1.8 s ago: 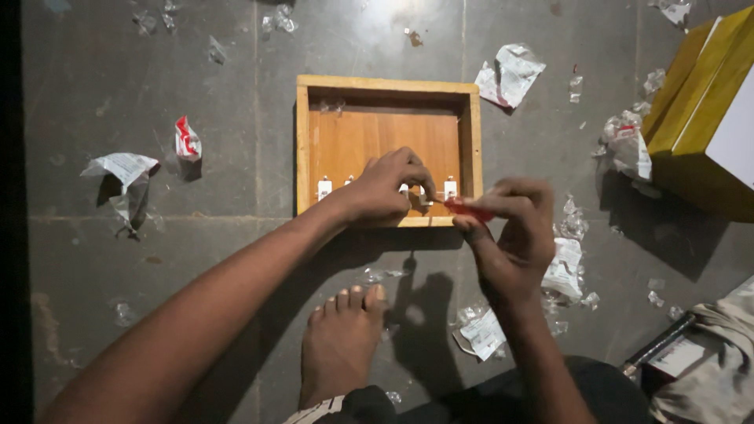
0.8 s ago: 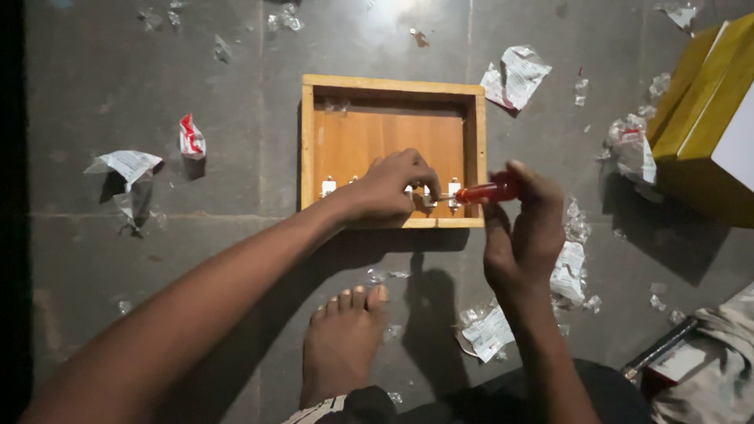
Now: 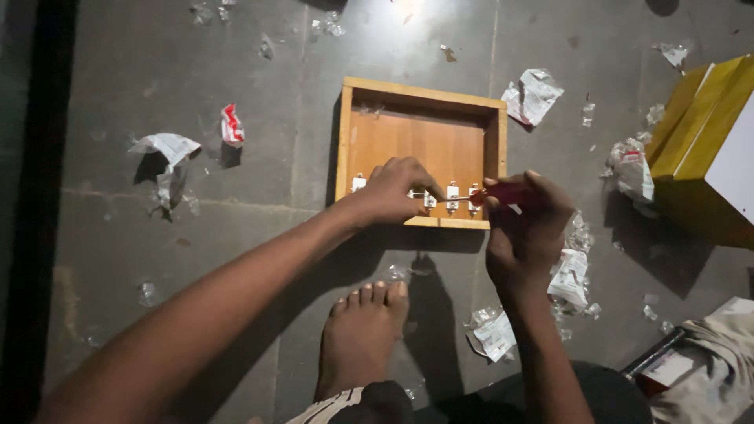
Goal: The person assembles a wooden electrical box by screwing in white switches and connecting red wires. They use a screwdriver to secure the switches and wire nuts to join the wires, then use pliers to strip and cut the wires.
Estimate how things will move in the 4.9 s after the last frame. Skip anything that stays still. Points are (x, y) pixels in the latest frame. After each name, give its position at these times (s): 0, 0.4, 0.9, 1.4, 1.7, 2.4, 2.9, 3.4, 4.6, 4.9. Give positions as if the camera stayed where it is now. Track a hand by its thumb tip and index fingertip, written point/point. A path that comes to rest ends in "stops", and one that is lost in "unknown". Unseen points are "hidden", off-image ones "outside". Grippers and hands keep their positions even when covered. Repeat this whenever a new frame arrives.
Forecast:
red-handled screwdriver: (481, 197) (482, 195) (466, 195) (467, 201) (469, 201) (472, 193) (472, 196) (460, 190) (441, 200) (447, 198)
left hand: (424, 210)/(442, 198) (432, 213)/(441, 199) (431, 212)/(438, 198) (428, 209)/(435, 198) (426, 209)/(436, 198) (421, 205)/(434, 197) (426, 210)/(432, 196) (408, 207)/(422, 192) (402, 204)/(416, 196) (403, 202)/(419, 195)
right hand: (492, 205)/(529, 181) (492, 201)/(530, 176) (488, 233)/(501, 183) (480, 200)/(494, 181) (480, 202)/(499, 187) (501, 205)/(513, 175) (478, 196)/(498, 172) (473, 196)/(496, 170) (448, 202)/(457, 189) (458, 188)/(490, 183)

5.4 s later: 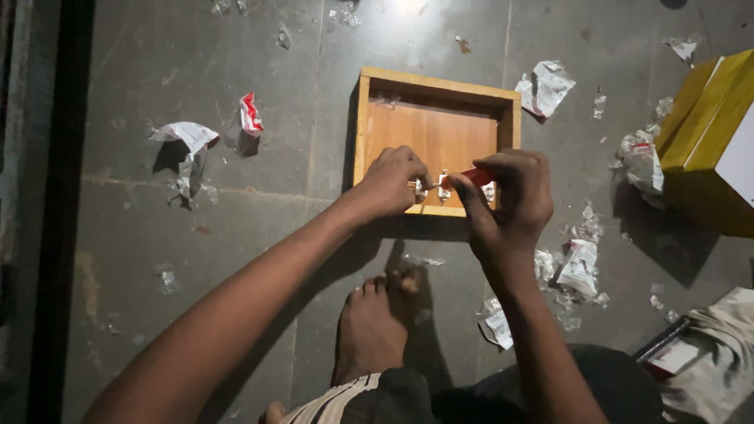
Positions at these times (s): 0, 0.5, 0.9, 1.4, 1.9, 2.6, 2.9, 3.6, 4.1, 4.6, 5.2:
red-handled screwdriver: (454, 181) (449, 180) (444, 183) (456, 177) (455, 177) (450, 177) (450, 179) (460, 176) (455, 174) (437, 169) (429, 170)
left hand: (415, 196)/(425, 187) (419, 195)/(428, 185) (418, 197)/(424, 186) (422, 201)/(428, 187) (422, 199)/(426, 188) (421, 188)/(431, 175) (432, 182)/(450, 166) (447, 187)/(448, 139) (443, 186)/(434, 154) (401, 181)/(417, 177) (409, 181)/(413, 177)
right hand: (450, 178)/(485, 168) (464, 184)/(469, 164) (460, 190)/(454, 166) (472, 180)/(489, 150) (461, 175)/(487, 150) (454, 190)/(460, 161) (462, 177)/(469, 149) (465, 173)/(482, 128) (464, 167)/(481, 139) (450, 163)/(465, 138) (434, 167)/(455, 138)

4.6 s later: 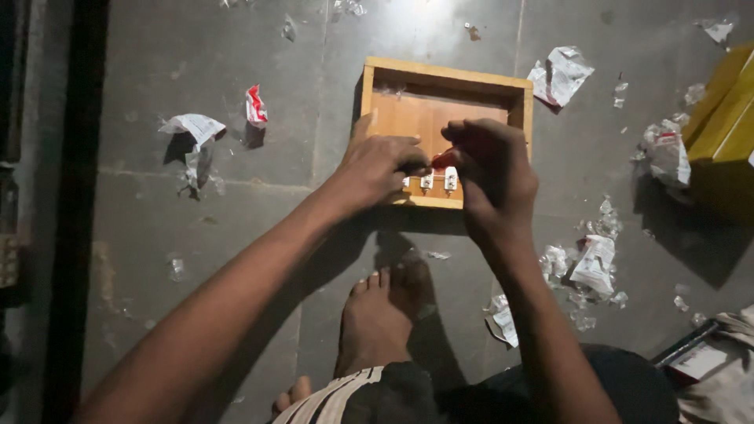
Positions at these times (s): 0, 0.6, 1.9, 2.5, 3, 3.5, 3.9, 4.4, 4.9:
wooden box with white switches: (445, 134) (442, 133) (440, 125) (443, 127) (443, 127) (443, 127) (443, 127) (448, 127) (468, 133)
red-handled screwdriver: (443, 160) (434, 161) (443, 162) (435, 164) (430, 161) (429, 177) (445, 188) (481, 201) (519, 216)
left hand: (408, 173)/(425, 168) (416, 173)/(422, 169) (413, 176)/(421, 172) (414, 173)/(421, 171) (417, 175)/(418, 172) (412, 175)/(417, 175) (401, 179)/(411, 176) (404, 184)/(405, 177) (402, 189)/(403, 176)
right hand: (457, 155)/(472, 128) (440, 159)/(462, 129) (427, 152)/(460, 140) (428, 175)/(436, 138) (453, 173)/(449, 138) (438, 171)/(439, 154) (446, 204)/(443, 165) (430, 201)/(425, 182) (523, 229)/(530, 221)

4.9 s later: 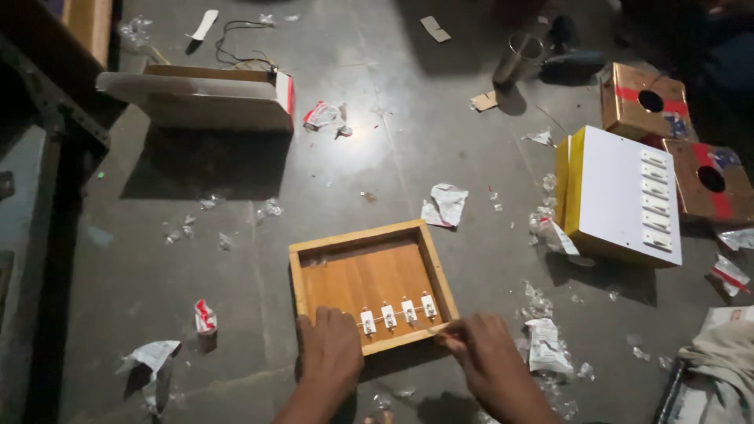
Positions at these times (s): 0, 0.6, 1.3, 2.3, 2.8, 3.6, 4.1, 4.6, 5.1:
red-handled screwdriver: (444, 334) (462, 309) (458, 311) (454, 309) (453, 308) (460, 306) (458, 304) stops
left hand: (349, 341)/(347, 329) (356, 342)/(354, 338) (350, 345)/(342, 332) (359, 333)/(360, 319) (355, 330)/(357, 318) (351, 337)/(352, 325) (348, 345)/(352, 331) (353, 336)/(358, 320) (341, 331)/(340, 319)
right hand: (451, 345)/(455, 335) (470, 314)/(466, 309) (465, 315)/(464, 312) (462, 311)/(459, 309) (460, 309)/(459, 310) (466, 308)/(464, 306) (462, 304)/(462, 305) (459, 308)/(461, 308) (458, 307)/(457, 309)

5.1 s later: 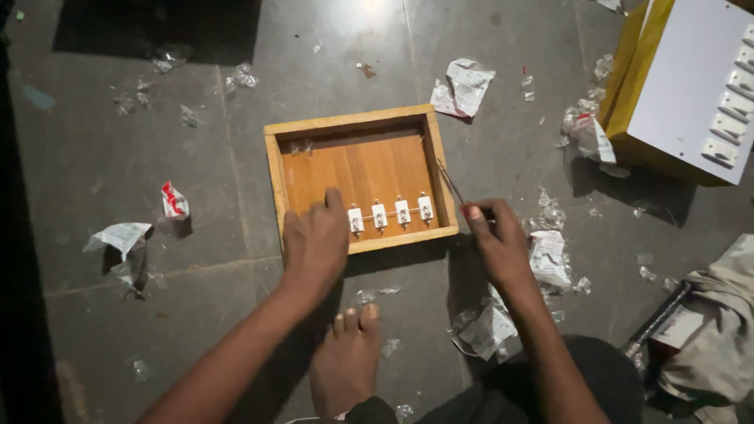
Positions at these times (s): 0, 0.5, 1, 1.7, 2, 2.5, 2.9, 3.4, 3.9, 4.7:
wooden box with white switches: (359, 181) (359, 181) (358, 182) (418, 149) (423, 148) (416, 148) (428, 157) (422, 161) (418, 163) (417, 155)
red-handled screwdriver: (465, 207) (467, 213) (474, 219) (485, 208) (481, 211) (496, 212) (482, 215) (419, 212) (409, 208) (406, 211)
left hand: (332, 221)/(330, 209) (309, 172)/(309, 161) (292, 231)/(273, 222) (399, 205)/(401, 194) (403, 205)/(406, 200) (408, 202)/(403, 200) (395, 206)/(397, 191) (380, 236)/(397, 209) (378, 237)/(392, 211) (376, 237)/(390, 210)
right hand: (471, 210)/(470, 211) (475, 210)/(470, 213) (459, 221)/(462, 228) (496, 214)/(509, 200) (495, 211)/(517, 194) (527, 200)/(549, 188) (497, 208)/(537, 169) (421, 208)/(452, 191) (417, 206)/(448, 198) (393, 201)/(436, 208)

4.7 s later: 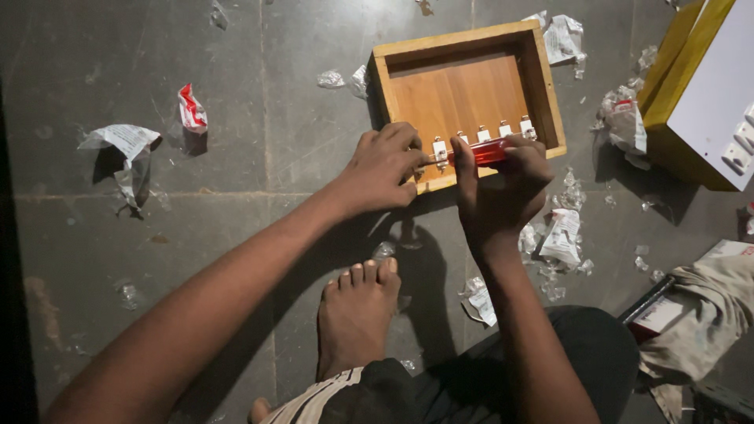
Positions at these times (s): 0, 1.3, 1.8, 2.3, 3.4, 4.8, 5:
red-handled screwdriver: (471, 154) (461, 154) (465, 152) (466, 146) (541, 155) hidden (469, 255)
red wire: hidden hidden hidden hidden hidden (550, 256) (457, 223)
left hand: (406, 190)/(421, 165) (407, 190)/(421, 162) (405, 190)/(416, 160) (407, 188)/(417, 160) (403, 198)/(408, 144) (461, 200)/(458, 182) (442, 208)/(431, 194)
right hand: (455, 144)/(512, 152) (476, 146)/(492, 127) (459, 154)/(477, 133) (483, 145)/(484, 114) (624, 152)/(630, 143) (449, 264)/(441, 234) (468, 233)/(468, 227)

